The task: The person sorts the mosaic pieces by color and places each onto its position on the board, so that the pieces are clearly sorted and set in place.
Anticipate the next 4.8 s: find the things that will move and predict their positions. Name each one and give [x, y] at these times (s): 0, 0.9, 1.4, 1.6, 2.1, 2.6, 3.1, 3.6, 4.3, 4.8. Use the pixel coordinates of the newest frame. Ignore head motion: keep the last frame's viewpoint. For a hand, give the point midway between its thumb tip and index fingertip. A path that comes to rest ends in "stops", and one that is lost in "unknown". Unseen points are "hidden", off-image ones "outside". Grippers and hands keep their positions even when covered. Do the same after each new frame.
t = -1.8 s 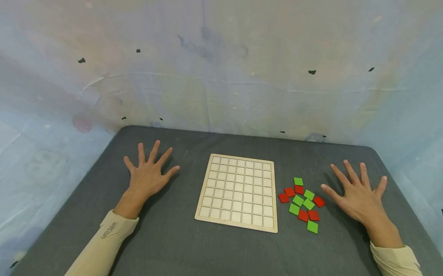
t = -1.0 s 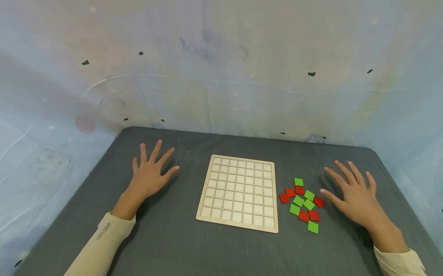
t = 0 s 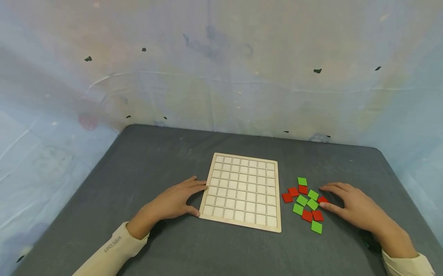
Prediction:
red square mosaic tile: [323, 201] [323, 199] [322, 198] [323, 198] [325, 196] [323, 192] [311, 193] [302, 189] [290, 186] [276, 178]
right hand: [318, 198] [321, 203] [320, 203] [321, 203] [322, 199] [320, 195] [309, 196] [298, 192] [286, 188] [274, 183]

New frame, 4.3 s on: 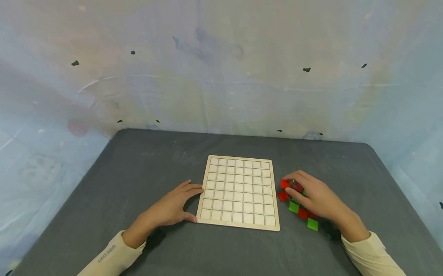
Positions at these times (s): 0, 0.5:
red square mosaic tile: [285, 184] [271, 177]
right hand: [282, 186] [270, 182]

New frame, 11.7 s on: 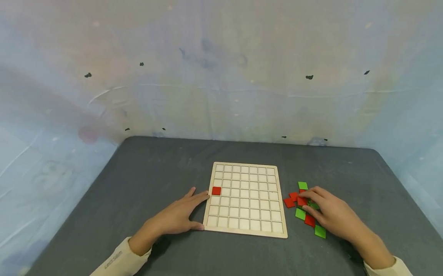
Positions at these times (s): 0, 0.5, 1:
red square mosaic tile: [302, 201] [290, 204] [280, 208]
right hand: [299, 205] [285, 208] [276, 212]

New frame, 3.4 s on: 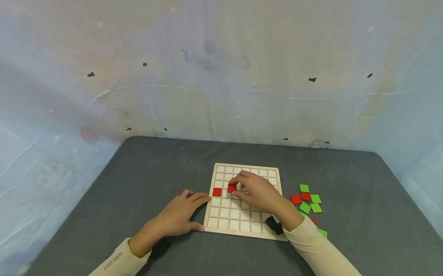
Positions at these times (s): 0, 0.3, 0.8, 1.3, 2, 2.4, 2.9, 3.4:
right hand: [228, 192] [227, 191] [224, 191] [222, 193] [222, 195] [222, 195] [222, 195] [236, 197]

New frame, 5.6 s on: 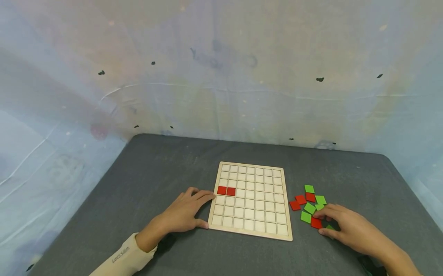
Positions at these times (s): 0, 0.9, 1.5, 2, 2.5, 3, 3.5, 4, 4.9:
red square mosaic tile: [316, 223] [317, 223] [316, 223] [318, 221] [324, 218] [316, 218] [305, 218] [296, 218] [284, 210]
right hand: [312, 228] [311, 227] [311, 227] [313, 225] [318, 222] [311, 222] [301, 222] [293, 222] [280, 214]

